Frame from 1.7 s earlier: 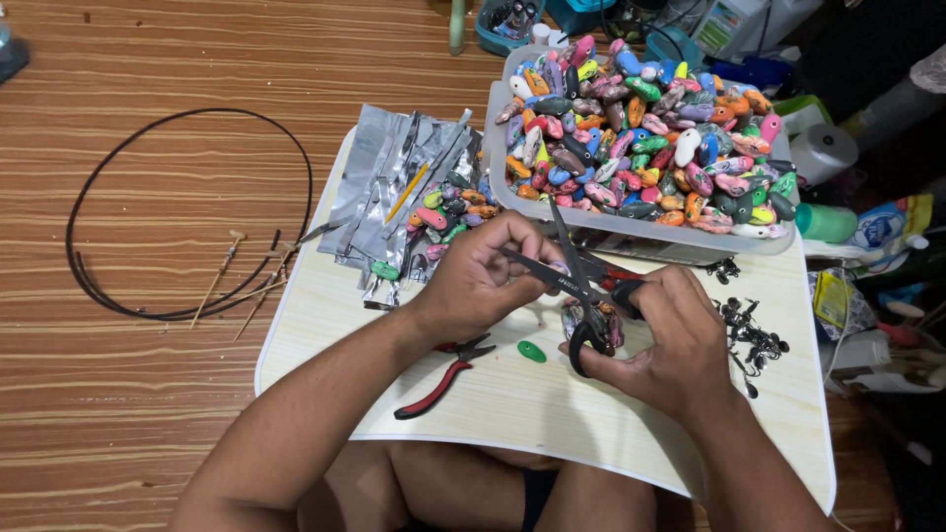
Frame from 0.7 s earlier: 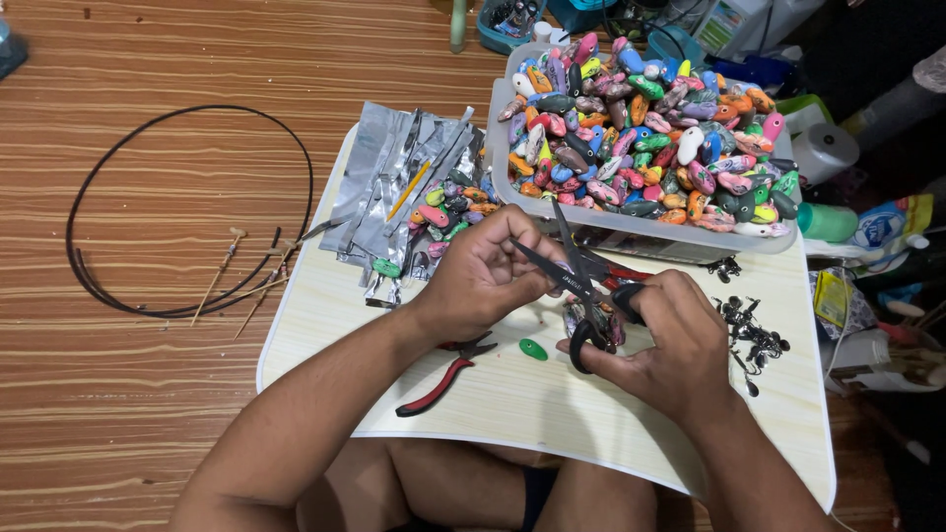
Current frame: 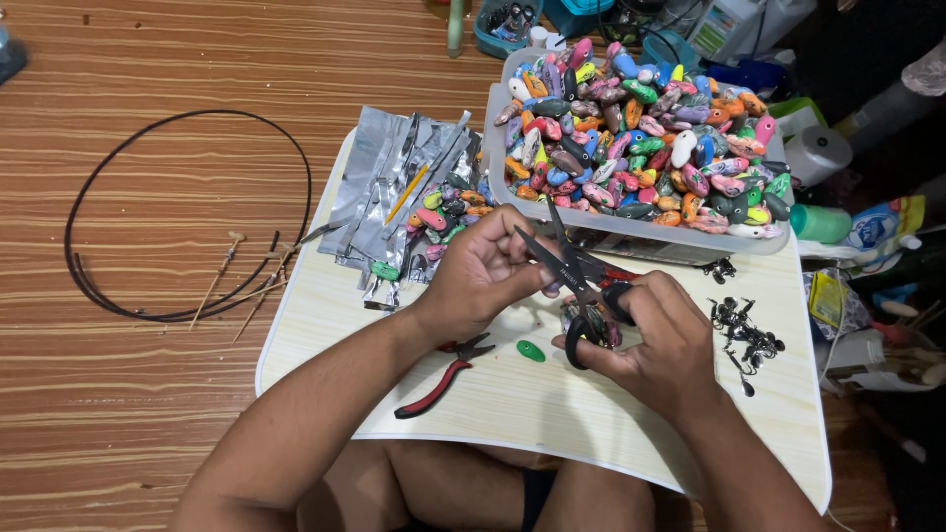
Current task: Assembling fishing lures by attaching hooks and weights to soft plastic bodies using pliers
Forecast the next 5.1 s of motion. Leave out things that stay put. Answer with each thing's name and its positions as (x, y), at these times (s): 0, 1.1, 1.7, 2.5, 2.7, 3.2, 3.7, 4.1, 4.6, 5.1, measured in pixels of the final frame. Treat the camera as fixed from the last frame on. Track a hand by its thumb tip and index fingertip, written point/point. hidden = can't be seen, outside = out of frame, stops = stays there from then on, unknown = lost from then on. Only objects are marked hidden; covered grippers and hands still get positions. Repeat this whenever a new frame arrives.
black-handled scissors: (581, 288) (608, 254) (616, 268) (615, 278) (617, 279) (648, 266) (641, 258) (634, 260) (629, 264) (706, 186)
green soft lure body: (529, 350) (529, 350) (529, 350) (529, 350) (529, 350) (550, 297) (537, 243) (526, 247) (520, 230) hidden
purple soft lure body: (553, 281) (520, 202) (506, 189) (513, 289) (510, 305) (508, 313) (505, 322) stops
left hand: (549, 271)/(515, 255) (532, 217)/(522, 182) (511, 210)/(503, 181) (517, 298)/(527, 284) (534, 319)/(522, 295) (541, 304)/(572, 298) (539, 264)/(553, 212) (537, 268)/(546, 255) (533, 247)/(534, 229) (500, 212)/(507, 198)
right hand: (570, 323)/(617, 324) (601, 306)/(640, 301) (641, 315)/(659, 286) (650, 324)/(670, 279) (650, 327)/(663, 282) (646, 315)/(663, 277) (634, 310)/(655, 280) (636, 313)/(656, 279) (630, 316)/(652, 293) (702, 240)/(750, 213)

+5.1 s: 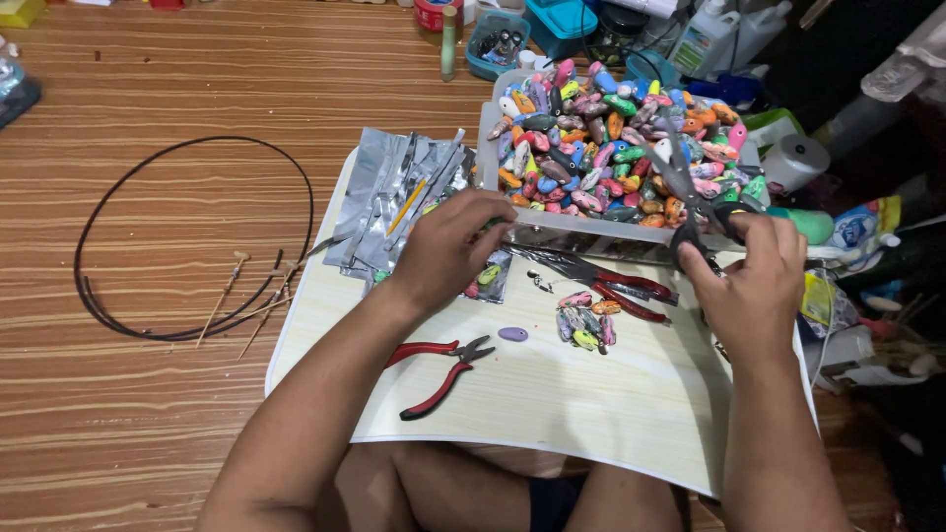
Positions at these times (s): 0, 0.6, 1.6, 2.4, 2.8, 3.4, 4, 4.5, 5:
black-handled scissors: (692, 201) (691, 190) (765, 179) (775, 184) (770, 178) (766, 180) (776, 176) (775, 248) (604, 347)
green soft lure body: hidden hidden hidden hidden hidden hidden hidden (496, 234) (517, 326)
left hand: (504, 229)/(510, 216) (509, 206)/(518, 192) (498, 221)/(492, 180) (503, 226)/(502, 186) (478, 205)/(486, 171) (494, 215)/(502, 170) (484, 211)/(495, 163) (506, 257)/(510, 196) (531, 342)/(524, 311)
right hand: (691, 250)/(733, 224) (693, 237)/(734, 209) (741, 226)/(776, 212) (749, 232)/(783, 213) (746, 225)/(780, 213) (748, 228)/(784, 208) (748, 222)/(789, 211) (749, 268)/(786, 244) (600, 399)/(587, 384)

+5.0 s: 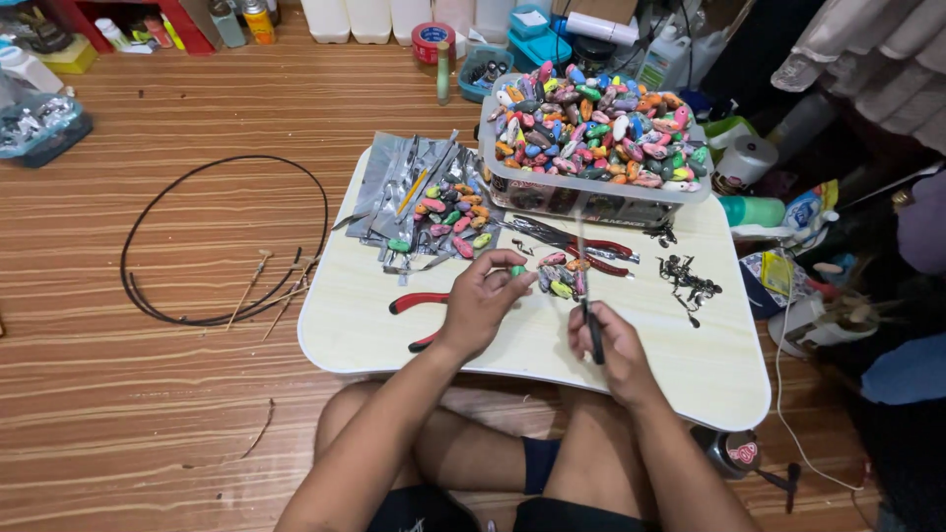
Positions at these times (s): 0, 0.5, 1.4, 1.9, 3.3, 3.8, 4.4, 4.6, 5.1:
black-handled scissors: (585, 296) (574, 309) (563, 306) (564, 310) (564, 315) (558, 301) stops
green soft lure body: (517, 272) (525, 266) (528, 233) (526, 235) (518, 242) (533, 259) (542, 271) stops
left hand: (528, 282)/(523, 263) (519, 265)/(526, 243) (518, 231)/(530, 214) (519, 234)/(531, 217) (515, 237)/(522, 223) (531, 260)/(533, 243) (538, 277)/(543, 258) stops
right hand: (582, 333)/(573, 329) (589, 344)/(573, 353) (576, 340)/(564, 353) (573, 340)/(563, 354) (572, 351)/(562, 361) (549, 330)/(584, 312) (546, 326)/(583, 315) stops

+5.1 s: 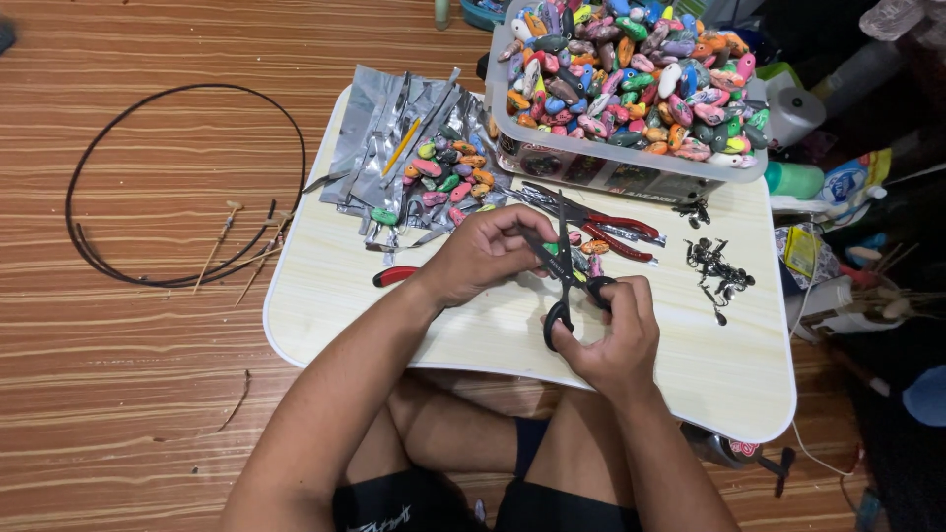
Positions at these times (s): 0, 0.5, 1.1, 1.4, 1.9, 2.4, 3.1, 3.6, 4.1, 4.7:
black-handled scissors: (568, 279) (567, 279) (564, 283) (563, 283) (564, 283) (564, 282) (563, 281) (594, 266) (595, 266) (602, 264)
green soft lure body: (550, 250) (552, 254) (549, 258) (547, 258) (548, 260) (546, 267) (545, 268) (546, 235) (540, 223) (533, 202)
left hand: (545, 254)/(552, 232) (546, 258)/(550, 238) (542, 263)/(545, 241) (541, 262)/(544, 244) (540, 264)/(545, 245) (541, 263)/(548, 244) (541, 261)/(548, 241) (546, 249)/(548, 222) (546, 238)/(544, 207) (534, 227)/(538, 218)
right hand: (546, 317)/(594, 302) (547, 317)/(595, 301) (547, 322)/(591, 302) (544, 322)/(588, 302) (546, 319)/(588, 309) (546, 319)/(588, 315) (544, 316)/(586, 319) (564, 302)/(596, 304) stops

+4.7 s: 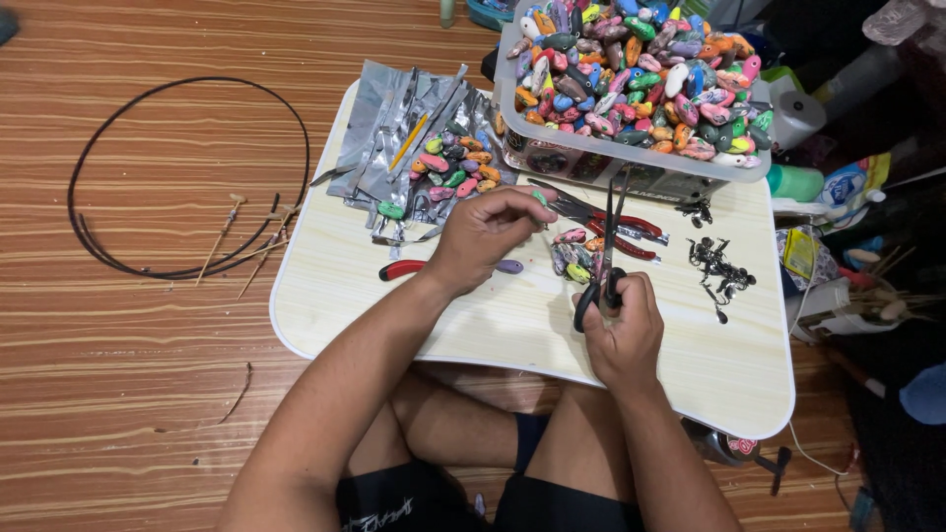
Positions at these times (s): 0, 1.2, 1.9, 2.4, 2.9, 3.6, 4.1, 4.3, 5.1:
black-handled scissors: (606, 262) (609, 264) (681, 253) (696, 241) (640, 224) (654, 202) (670, 179) (678, 166) (678, 166)
green soft lure body: (540, 199) (544, 203) (519, 176) (527, 185) (519, 199) (513, 183) (507, 170) (522, 182) (509, 181)
metal hook with wire: hidden hidden hidden (542, 215) (542, 215) (542, 215) (555, 189) (556, 185) (617, 179)
left hand: (540, 224)/(544, 215) (549, 226)/(546, 185) (531, 185)/(524, 161) (540, 193)/(542, 176) (525, 200)/(533, 189) (532, 197)/(531, 187) (546, 173)/(547, 163) (545, 172)/(547, 161) (529, 175)/(522, 169)
right hand: (573, 294)/(601, 301) (574, 293)/(604, 302) (660, 304)/(685, 290) (692, 287)/(718, 296) (653, 253)/(666, 244) (573, 204)/(570, 196) (563, 203)/(564, 186) (569, 195)/(571, 182) (629, 176)/(631, 169)

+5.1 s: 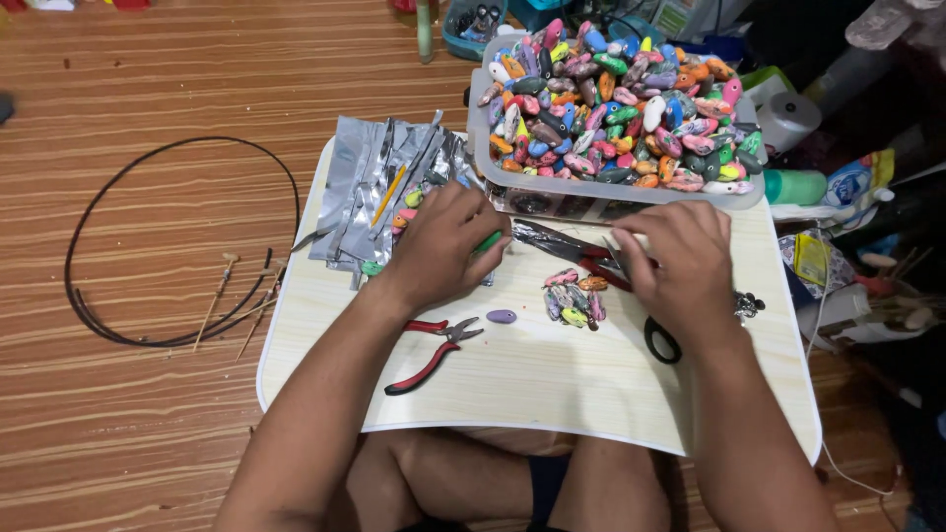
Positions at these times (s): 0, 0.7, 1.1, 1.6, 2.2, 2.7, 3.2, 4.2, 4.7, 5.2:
green soft lure body: (489, 242) (506, 257) (507, 259) (509, 263) (509, 263) (509, 263) (509, 263) (509, 263) (509, 263) hidden
purple soft lure body: (501, 316) (501, 316) (501, 316) (509, 314) (536, 249) (520, 203) (521, 205) (529, 216) (525, 218) (546, 241)
metal hook with wire: (606, 226) (614, 228) (626, 226) (642, 224) (625, 228) (580, 196) (577, 219) (562, 242) (549, 253) (552, 261)
left hand: (509, 238)/(500, 231) (524, 256)/(517, 250) (517, 272)/(519, 260) (510, 325)/(503, 300) (518, 247)/(541, 229) (496, 209)/(512, 185) (510, 220)/(504, 201) (495, 215)/(516, 186) (483, 210)/(510, 186) (503, 233)/(529, 216)
right hand: (616, 229)/(617, 222) (651, 213)/(648, 216) (690, 204)/(684, 204) (642, 226)/(642, 215) (624, 231)/(629, 217) (580, 207)/(580, 191) (578, 232)/(574, 218) (563, 249)/(567, 233) (544, 263)/(550, 247) (543, 265)/(550, 251)

